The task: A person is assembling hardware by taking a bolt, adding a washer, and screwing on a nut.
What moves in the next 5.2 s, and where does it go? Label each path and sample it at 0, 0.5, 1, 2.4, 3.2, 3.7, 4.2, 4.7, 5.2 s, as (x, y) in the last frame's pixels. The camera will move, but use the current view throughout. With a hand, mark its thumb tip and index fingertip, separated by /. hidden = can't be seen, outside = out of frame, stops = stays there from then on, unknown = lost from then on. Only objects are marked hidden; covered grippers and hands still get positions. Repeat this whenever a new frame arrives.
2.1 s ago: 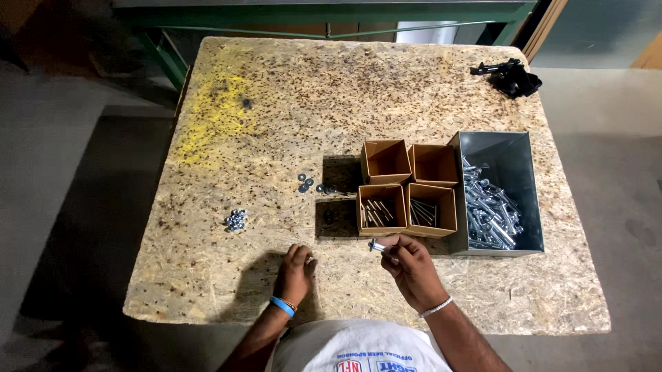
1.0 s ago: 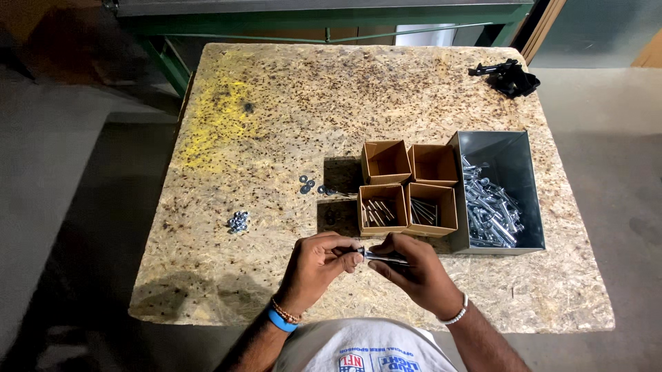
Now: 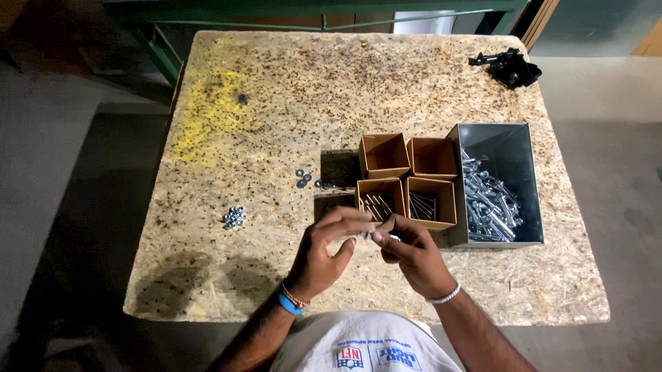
metal washer: (368, 236) (365, 222) (364, 221) hidden hidden hidden hidden hidden hidden
small hex nut: (365, 235) (361, 221) (359, 220) hidden hidden hidden hidden hidden hidden
silver anchor bolt: hidden hidden hidden hidden (453, 184) (451, 212) (427, 205) (387, 215) (360, 230)
metal bolt sleeve: hidden hidden hidden hidden hidden hidden (367, 206) (345, 220) (357, 230)
left hand: (356, 238)/(377, 225) (361, 214)/(361, 223) (359, 212)/(357, 227) (345, 214)/(342, 227) (384, 219)/(384, 224) (386, 213)/(392, 206) (363, 205)/(373, 189) (347, 219)/(353, 216) (339, 203)/(341, 197)
right hand: (373, 235)/(376, 236) (368, 227)/(372, 224) (361, 221)/(366, 219) (434, 213)/(437, 218) (466, 190)/(471, 186) (463, 219)/(447, 205) (424, 206)/(429, 202) (378, 214)/(387, 214) (371, 229)/(367, 227)

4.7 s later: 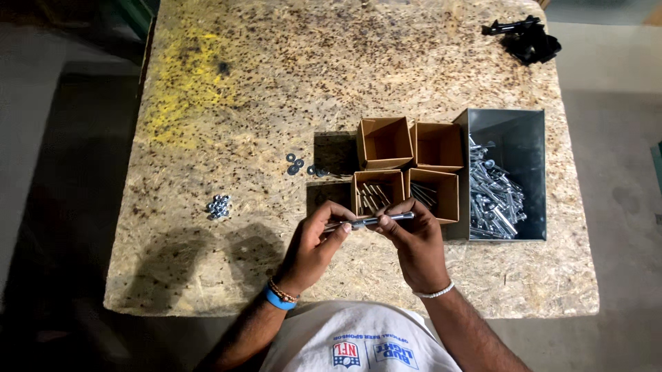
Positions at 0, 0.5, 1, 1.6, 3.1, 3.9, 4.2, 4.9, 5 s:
silver anchor bolt: (390, 218) (359, 229) (375, 231) (362, 221) (360, 250) (373, 245) (373, 241) (373, 235) (373, 234)
metal bolt sleeve: (344, 225) (356, 228) (375, 231) (363, 222) (360, 250) (369, 244) (369, 241) (367, 234) (368, 233)
metal washer: (311, 169) (311, 169) (326, 186) (355, 219) (349, 250) (353, 243) (353, 239) (354, 234) (354, 233)
small hex nut: hidden hidden hidden hidden (339, 248) (348, 244) (349, 241) (351, 237) (349, 232)
left hand: (347, 225)/(352, 220) (337, 198)/(338, 190) (313, 177)/(307, 173) (348, 222)/(356, 212) (344, 250)/(340, 238) (352, 249)/(346, 239) (354, 249)/(350, 239) (345, 240)/(358, 228) (339, 238)/(354, 224)
right hand: (380, 216)/(389, 216) (371, 228)/(366, 226) (383, 235)/(386, 239) (364, 220)/(371, 229) (367, 254)/(369, 256) (371, 249)/(373, 249) (371, 247)/(378, 247) (369, 237)/(372, 235) (371, 237)/(374, 236)

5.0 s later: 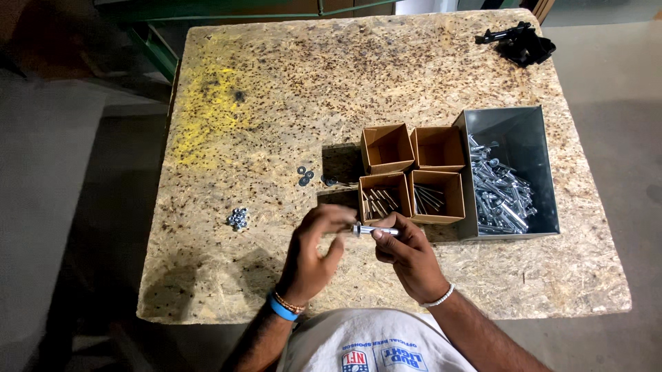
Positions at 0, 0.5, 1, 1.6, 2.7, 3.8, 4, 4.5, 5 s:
silver anchor bolt: (376, 229) (383, 235) (395, 254) (494, 188) hidden hidden hidden hidden hidden
metal bolt sleeve: (371, 229) (377, 235) (394, 254) hidden hidden hidden hidden hidden hidden
metal washer: (358, 229) (363, 234) (385, 253) hidden hidden hidden hidden hidden hidden
small hex nut: (354, 229) (359, 234) (382, 253) hidden hidden hidden hidden hidden hidden
silver anchor bolt: hidden hidden hidden hidden hidden (425, 206) (417, 216) (379, 246) (379, 238)
metal bolt sleeve: hidden hidden hidden hidden hidden (373, 202) (362, 216) (362, 248) (378, 237)
left hand: (342, 233)/(355, 218) (360, 235)/(362, 236) (384, 250)/(376, 258) (364, 239)/(361, 240) (385, 205)/(385, 203) (368, 206)/(362, 193) (355, 219)/(349, 211) (363, 257)/(355, 246) (306, 203)/(305, 203)
right hand: (374, 232)/(377, 232) (378, 238)/(383, 236) (401, 250)/(413, 262) (499, 197)/(491, 177) (427, 192)/(427, 196) (434, 212)/(428, 205) (415, 215)/(414, 215) (386, 241)/(371, 239) (385, 238)/(397, 250)

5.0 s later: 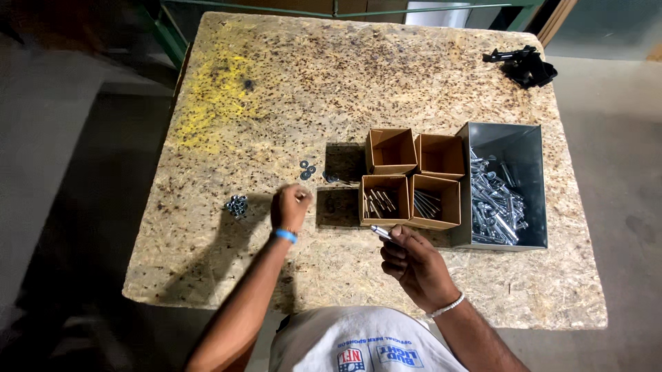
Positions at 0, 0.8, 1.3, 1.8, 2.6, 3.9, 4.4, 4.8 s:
silver anchor bolt: (386, 235) (385, 213) (375, 213) (382, 208) (379, 210) (390, 220) (385, 220) (385, 223)
metal bolt sleeve: (385, 234) (385, 213) (375, 213) (383, 209) (380, 210) (386, 219) stops
metal washer: hidden (336, 182) (368, 204) (377, 202) (371, 206) (375, 218) stops
small hex nut: hidden hidden hidden hidden (365, 202) (373, 215) stops
left hand: (310, 197)/(309, 196) (337, 183)/(336, 181) (366, 225)/(373, 204) (240, 214)/(231, 211) (367, 204)/(365, 194) (381, 221)/(377, 210) stops
right hand: (392, 235)/(403, 247) (394, 215)/(396, 220) (377, 208)/(376, 215) (388, 206)/(383, 213) (389, 210)/(388, 214) (395, 218)/(392, 220) (394, 219)/(395, 227) (392, 218)/(396, 232)

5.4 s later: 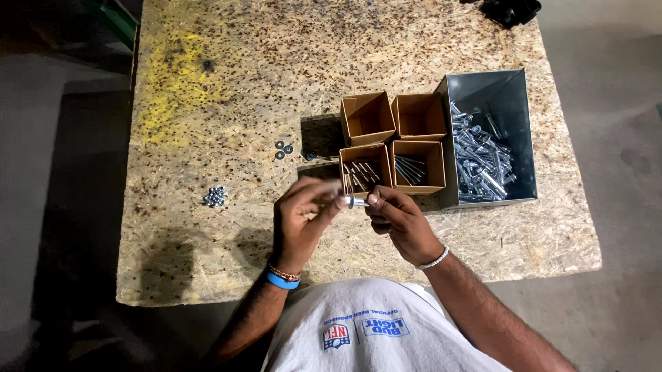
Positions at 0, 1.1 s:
small hex nut: (344, 200) (356, 208)
left hand: (337, 202)/(336, 183) (363, 211)/(356, 210)
right hand: (370, 197)/(377, 210) (373, 206)/(379, 227)

